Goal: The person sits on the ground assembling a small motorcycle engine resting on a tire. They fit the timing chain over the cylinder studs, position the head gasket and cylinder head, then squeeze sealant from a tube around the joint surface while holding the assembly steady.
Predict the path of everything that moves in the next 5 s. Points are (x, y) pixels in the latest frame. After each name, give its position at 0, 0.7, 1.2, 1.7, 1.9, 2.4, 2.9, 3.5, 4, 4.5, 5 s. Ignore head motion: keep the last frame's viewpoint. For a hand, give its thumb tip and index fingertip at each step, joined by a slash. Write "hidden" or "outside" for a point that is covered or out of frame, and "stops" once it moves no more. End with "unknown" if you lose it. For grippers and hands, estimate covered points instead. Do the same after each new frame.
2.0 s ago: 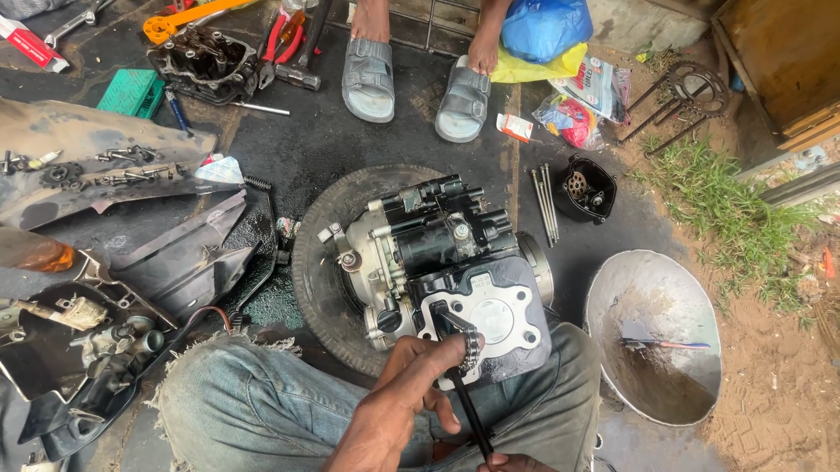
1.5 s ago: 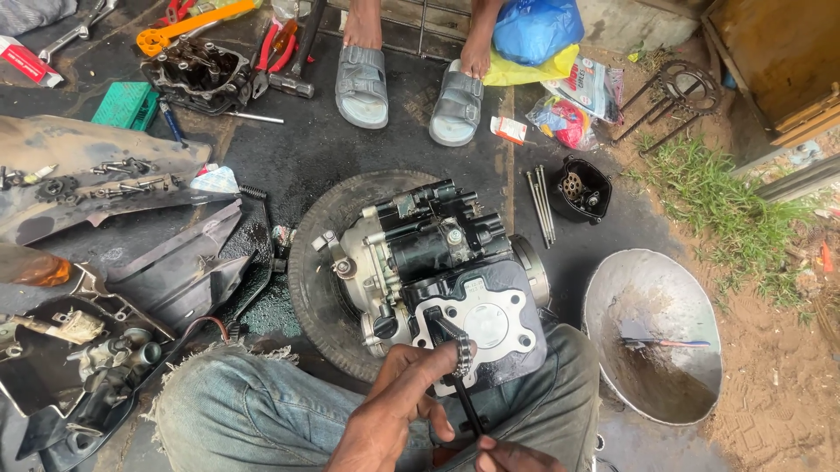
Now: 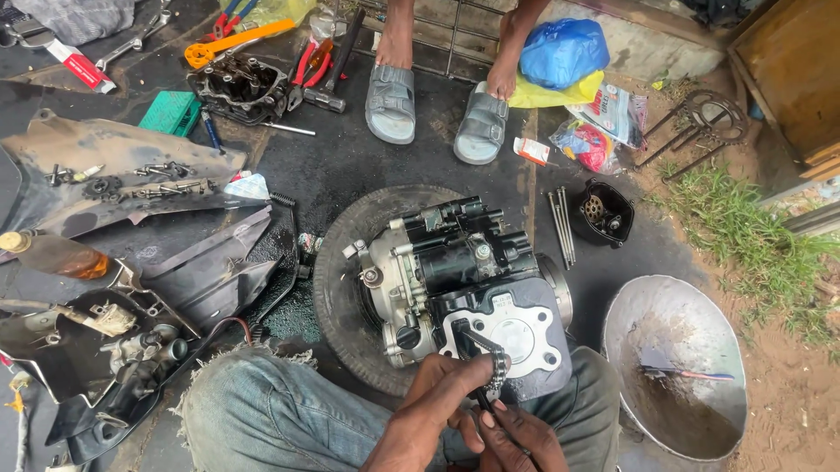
black timing chain guide: (470, 359) (458, 373) stops
metal timing chain: (496, 359) (505, 366) (477, 389) (489, 424) (518, 430) (487, 435) (477, 434) (468, 425) (479, 456) (466, 452) (470, 449)
metal head gasket: hidden hidden hidden outside outside outside (547, 462) (507, 459) (521, 435) (502, 433) (513, 387)
left hand: (474, 402)/(492, 372) (479, 420)/(499, 379) (469, 434)/(483, 416) (484, 466)/(499, 464) outside/(515, 451) outside/(488, 448) outside/(481, 458) outside/(484, 465) outside outside outside

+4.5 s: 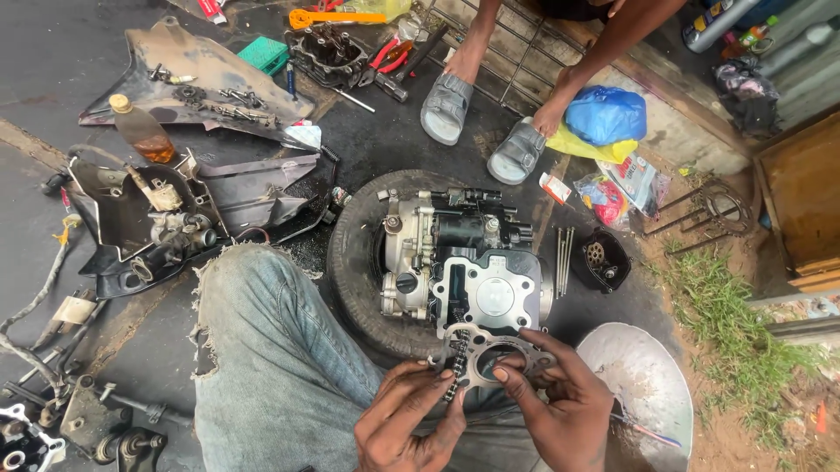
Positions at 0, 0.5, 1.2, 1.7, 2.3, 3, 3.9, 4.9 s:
metal timing chain: (459, 362) (464, 358) (465, 329) (463, 327) (460, 328) (457, 328) (442, 340) (442, 335)
metal head gasket: (492, 359) (508, 329) (490, 298) (489, 295) (484, 294) (483, 296) stops
left hand: (459, 397)/(451, 380) (464, 399)/(444, 392) (478, 363)/(456, 356) (476, 361)/(457, 356) (474, 361)/(454, 358) (472, 362)/(453, 354) (441, 386)/(422, 375) (443, 378)/(433, 357)
right hand: (505, 372)/(525, 331) (524, 361)/(559, 316) (497, 324)/(516, 271) (491, 331)/(512, 267) (485, 334)/(508, 269) (476, 332)/(501, 272) (480, 400)/(493, 389) (475, 405)/(483, 404)

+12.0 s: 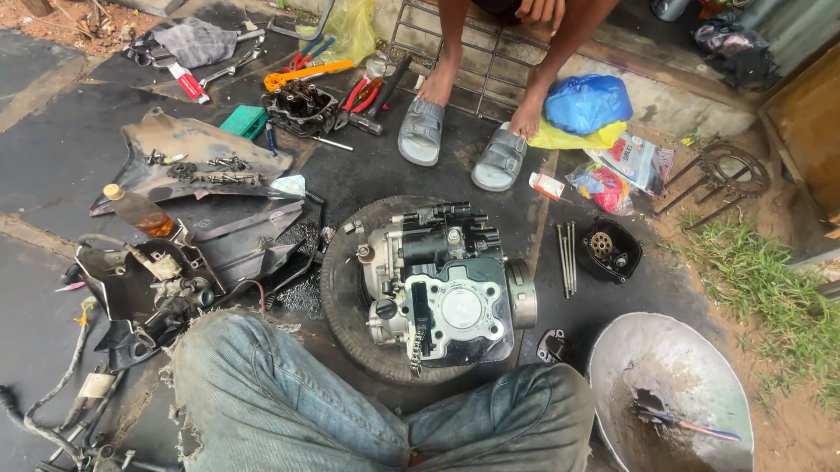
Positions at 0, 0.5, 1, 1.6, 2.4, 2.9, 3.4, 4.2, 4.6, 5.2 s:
small sealant tube: hidden hidden outside outside (455, 470) (460, 451) (487, 462) outside outside outside
small white tube cap: hidden hidden outside outside (553, 465) stops

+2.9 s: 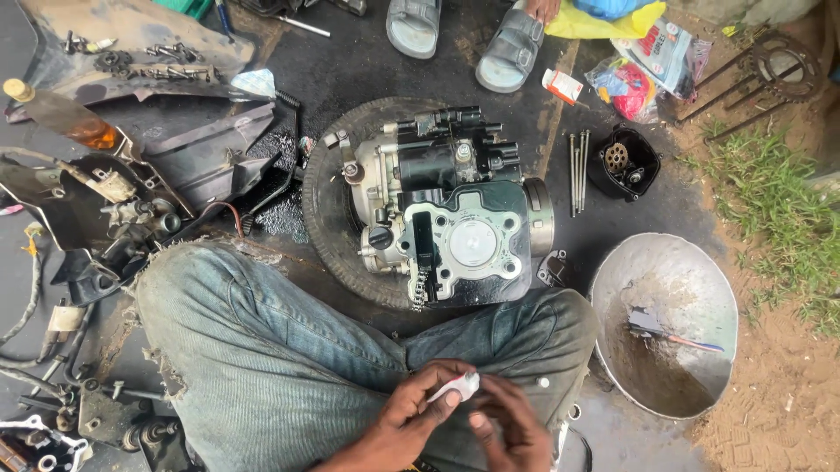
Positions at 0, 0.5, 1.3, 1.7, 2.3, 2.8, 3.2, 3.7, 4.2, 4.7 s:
small sealant tube: (454, 389) (480, 395) (455, 417) (453, 424) (443, 441) (442, 430) (441, 431) (437, 432) (420, 411) (329, 211)
left hand: (460, 401)/(472, 397) (457, 424)/(463, 409) (433, 438)/(433, 422) (434, 461)/(435, 447) (446, 469)/(448, 465) (448, 457)/(447, 457) (442, 458)/(422, 470) (432, 462)/(426, 466) (416, 440)/(403, 443) (365, 224)/(364, 216)
right hand: (473, 416)/(485, 384) (479, 418)/(481, 394) (451, 439)/(452, 442) (446, 452)/(443, 465) (460, 442)/(455, 392) (461, 426)/(450, 407) (460, 426)/(451, 405) (460, 427)/(446, 408) (458, 424)/(451, 400) (479, 354)/(491, 325)

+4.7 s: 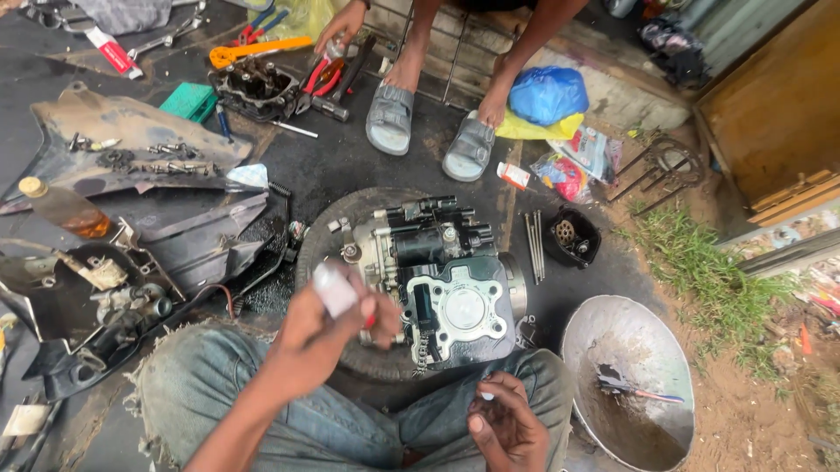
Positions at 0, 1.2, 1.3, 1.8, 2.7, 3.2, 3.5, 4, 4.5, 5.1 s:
small sealant tube: (339, 294) (399, 263) (399, 262) stops
left hand: (369, 302)/(368, 296) (428, 306)/(437, 277) (428, 306)/(435, 277) (432, 302)/(435, 273) (426, 305)/(432, 276) stops
right hand: (471, 419)/(478, 389) (462, 363)/(487, 333) (459, 366)/(484, 334) (489, 385)/(471, 358) (439, 372)/(455, 346) (446, 385)/(460, 364) (427, 377)/(448, 328) (429, 386)/(451, 343) (435, 376)/(444, 329) (421, 413)/(443, 363)

